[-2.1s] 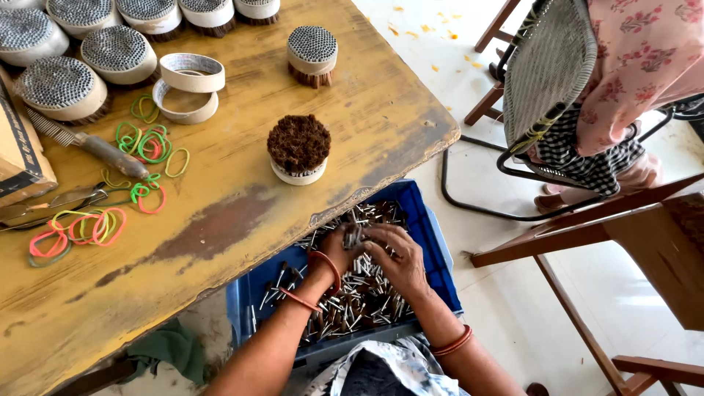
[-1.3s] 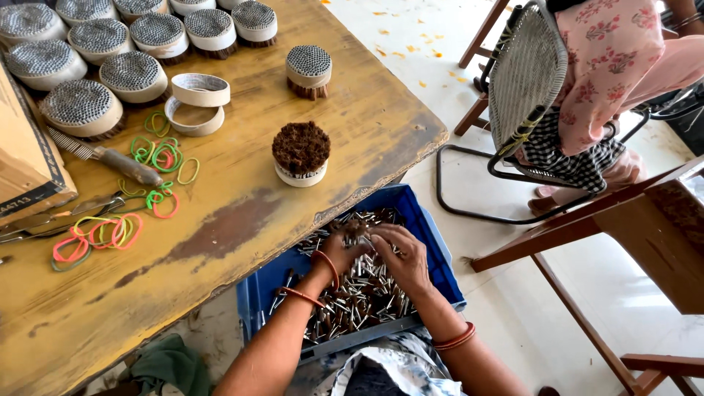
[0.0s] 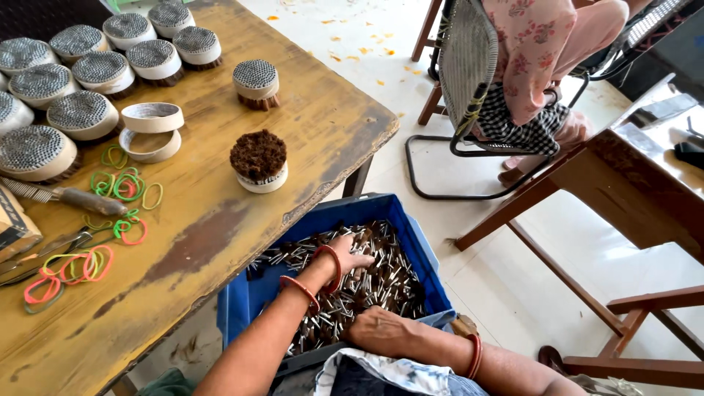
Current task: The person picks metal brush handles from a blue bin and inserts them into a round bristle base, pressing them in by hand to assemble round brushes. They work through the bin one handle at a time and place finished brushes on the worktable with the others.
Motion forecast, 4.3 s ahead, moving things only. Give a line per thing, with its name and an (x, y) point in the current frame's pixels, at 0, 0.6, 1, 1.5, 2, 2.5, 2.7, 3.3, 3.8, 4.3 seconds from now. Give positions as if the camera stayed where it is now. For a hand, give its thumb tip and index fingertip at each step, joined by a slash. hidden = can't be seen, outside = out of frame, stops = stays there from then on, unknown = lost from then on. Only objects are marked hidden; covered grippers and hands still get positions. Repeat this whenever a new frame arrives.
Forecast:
bunch of small metal brush handles with brown bristles: hidden hidden (337, 229) (339, 239) (347, 241) (340, 238) (336, 239) (325, 240) (339, 243) (337, 239)
left hand: (372, 261)/(367, 252) (365, 252)/(350, 229) (350, 234)/(347, 230) (348, 240)/(348, 233) (343, 227)/(356, 232) (358, 255)/(354, 236) (354, 257)/(348, 244) (325, 223)/(327, 224) (328, 220)/(346, 231) (348, 245)/(344, 242)
right hand: (366, 343)/(370, 340) (337, 223)/(335, 211) (354, 227)/(348, 217) (340, 250)/(334, 241) (360, 236)/(355, 227) (336, 262)/(336, 212) (348, 243)/(341, 234) (353, 256)/(325, 240) (348, 256)/(340, 240) (343, 246)/(336, 239)

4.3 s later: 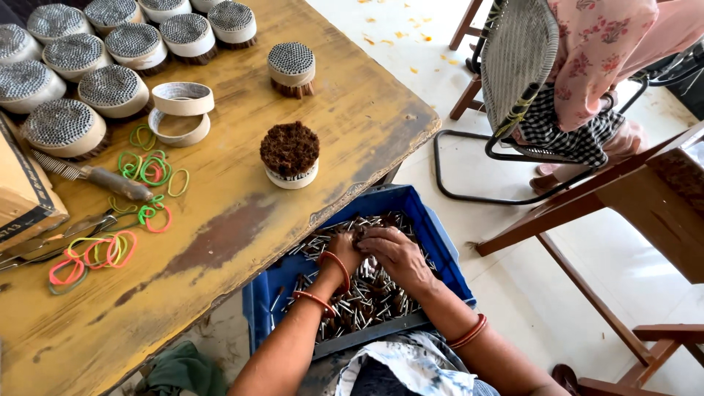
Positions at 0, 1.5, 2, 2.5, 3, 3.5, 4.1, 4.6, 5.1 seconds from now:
bunch of small metal brush handles with brown bristles: (360, 239) (362, 257) (353, 238) (364, 256) (363, 243) (362, 238) (364, 243) (359, 239) (365, 264)
left hand: (369, 244)/(364, 241) (380, 266)/(384, 247) (349, 224)/(341, 213) (373, 245)/(375, 232) (369, 234)/(370, 228) (366, 240)/(355, 225) (363, 250)/(356, 215) (364, 232)/(361, 223) (380, 261)/(385, 244)
right hand: (369, 251)/(362, 243) (357, 281)/(350, 228) (365, 263)/(354, 257) (357, 275)/(358, 228) (382, 246)/(383, 232) (367, 266)/(361, 255) (367, 254)/(365, 244) (370, 256)/(374, 240) (361, 277)/(353, 234)

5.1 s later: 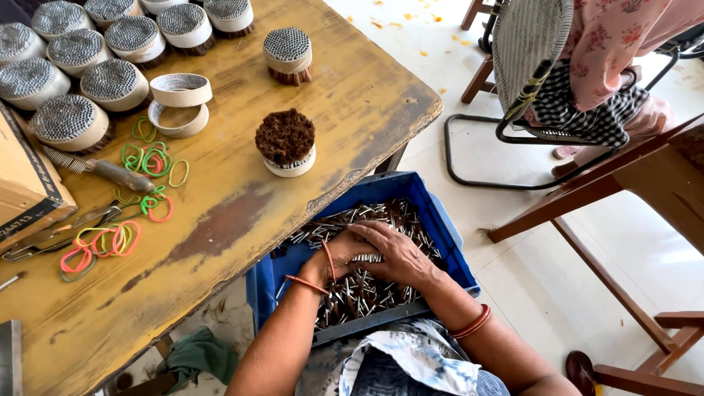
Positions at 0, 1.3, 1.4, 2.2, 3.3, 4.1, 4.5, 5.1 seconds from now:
bunch of small metal brush handles with brown bristles: (365, 254) (364, 248) (364, 257) (366, 240) (373, 243) (367, 239) (359, 232) (358, 230)
left hand: (380, 250)/(386, 234) (380, 249)/(383, 233) (380, 251)/(384, 231) (377, 248)/(375, 230) (383, 242)/(383, 223) (377, 229)/(383, 227) (369, 224)/(370, 219) (370, 225)/(367, 217)
right hand: (360, 267)/(351, 224) (359, 269)/(348, 223) (355, 276)/(345, 224) (370, 240)/(368, 228) (375, 248)/(372, 235) (373, 259)/(367, 247) (372, 255)/(368, 243) (374, 250)/(373, 236)

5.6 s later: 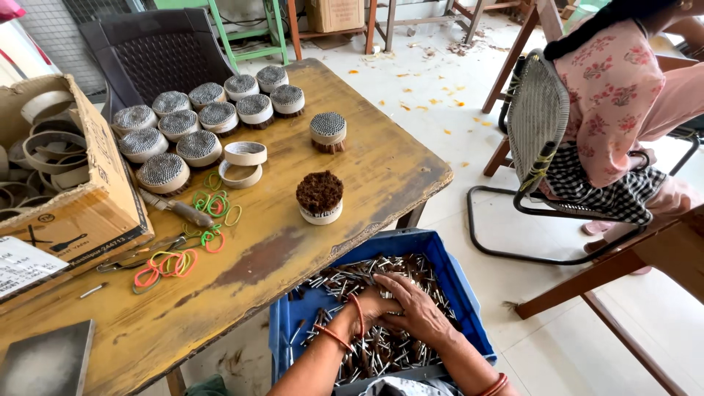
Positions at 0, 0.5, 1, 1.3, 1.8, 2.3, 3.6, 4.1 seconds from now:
bunch of small metal brush handles with brown bristles: (387, 298) (386, 280) (393, 279) (389, 272) (385, 188) (367, 183) stops
left hand: (404, 308)/(406, 289) (389, 302)/(384, 268) (402, 299)/(398, 264) (380, 280)/(377, 271) (403, 198)/(378, 177) (331, 228)/(297, 156) (337, 230)/(310, 157) (339, 232)/(308, 159)
right hand: (381, 321)/(376, 274) (387, 292)/(391, 263) (392, 284)/(390, 273) (389, 273)/(385, 267) (382, 290)/(380, 283) (358, 278)/(356, 275) (329, 213)/(324, 206) (335, 213)/(327, 209)

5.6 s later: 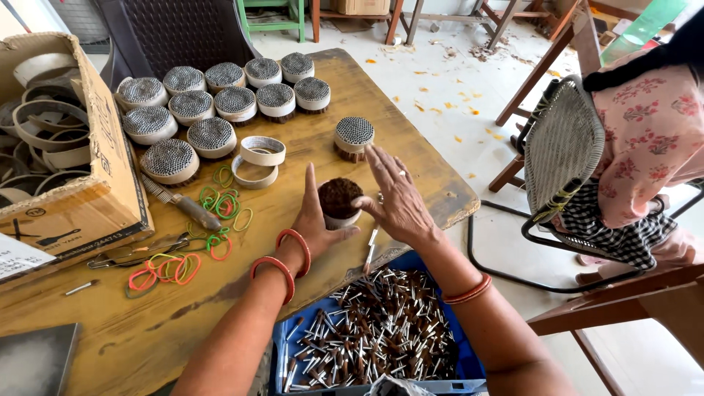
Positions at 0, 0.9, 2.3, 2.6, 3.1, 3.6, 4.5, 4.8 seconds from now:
round bundle of brown bristles in a white ring: (340, 202) (348, 204) (350, 210) (350, 210) (354, 209) (355, 216) (354, 216) (350, 211)
left hand: (357, 229)/(305, 163) (362, 233)/(318, 162) (351, 208)/(349, 195) (349, 207)/(347, 197) (368, 245)/(345, 169) (364, 243)/(364, 186) (368, 248)/(358, 177) (369, 240)/(339, 164)
right hand: (352, 205)/(371, 145) (404, 217)/(393, 191) (365, 210)/(364, 199) (362, 206)/(358, 195) (392, 227)/(380, 227) (374, 226)/(358, 222) (361, 234)/(351, 226) (359, 213)/(351, 182)

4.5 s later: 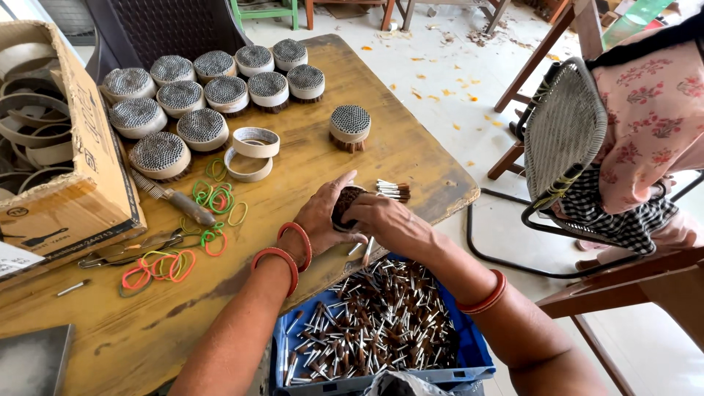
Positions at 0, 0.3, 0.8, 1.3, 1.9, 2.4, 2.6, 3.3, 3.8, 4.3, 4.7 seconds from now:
round bundle of brown bristles in a white ring: (349, 210) (344, 205) (339, 200) (338, 204) (339, 204) (340, 201) (337, 204) (329, 206) (325, 205) (331, 193) (321, 208)
left hand: (363, 242)/(351, 170) (364, 234)/(331, 157) (358, 225)/(316, 149) (359, 232)/(316, 156) (356, 230)/(314, 155) (335, 219)/(323, 175) (334, 221)/(326, 179) (321, 222)/(314, 177) (313, 238)/(304, 182) (320, 218)/(312, 170) (307, 241)/(306, 182)
right hand: (356, 228)/(345, 220) (353, 207)/(344, 176) (380, 178)/(350, 162) (331, 239)/(334, 172) (320, 247)/(326, 175) (349, 224)/(341, 164) (346, 227)/(337, 173) (342, 233)/(339, 184) (340, 233)/(314, 174) (342, 222)/(336, 176) (330, 236)/(314, 180)

